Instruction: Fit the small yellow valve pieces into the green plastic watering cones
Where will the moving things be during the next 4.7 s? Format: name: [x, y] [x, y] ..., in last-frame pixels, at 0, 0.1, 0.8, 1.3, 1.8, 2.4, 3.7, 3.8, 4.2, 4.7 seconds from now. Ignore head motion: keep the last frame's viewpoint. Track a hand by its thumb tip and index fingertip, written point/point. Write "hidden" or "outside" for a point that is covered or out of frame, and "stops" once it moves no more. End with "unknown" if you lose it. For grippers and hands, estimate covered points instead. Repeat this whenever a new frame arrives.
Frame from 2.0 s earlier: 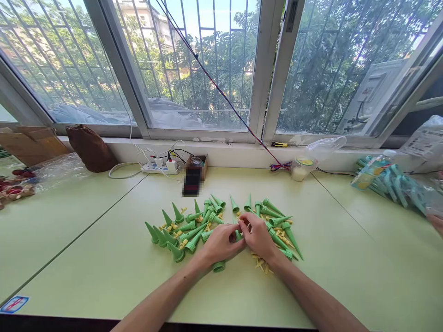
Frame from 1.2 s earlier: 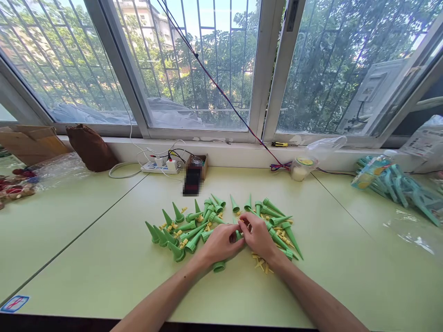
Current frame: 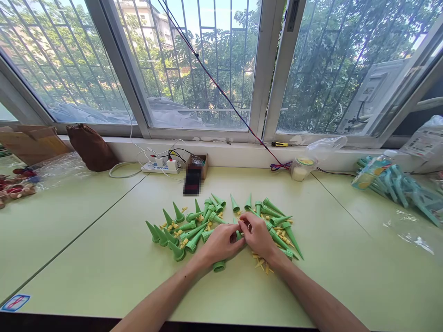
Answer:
left hand: [241, 239]/[239, 242] [241, 239]/[239, 242] [241, 239]/[239, 242] [244, 234]/[242, 238] [240, 225]/[243, 229] [239, 222]/[242, 225] [241, 226]/[244, 230] [242, 226]/[244, 232] [240, 222]/[242, 229] [241, 222]/[244, 223]

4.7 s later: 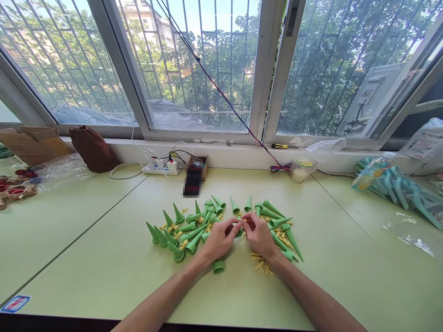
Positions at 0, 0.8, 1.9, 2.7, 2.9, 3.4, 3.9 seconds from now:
left hand: [241, 224]/[244, 225] [239, 219]/[240, 219] stops

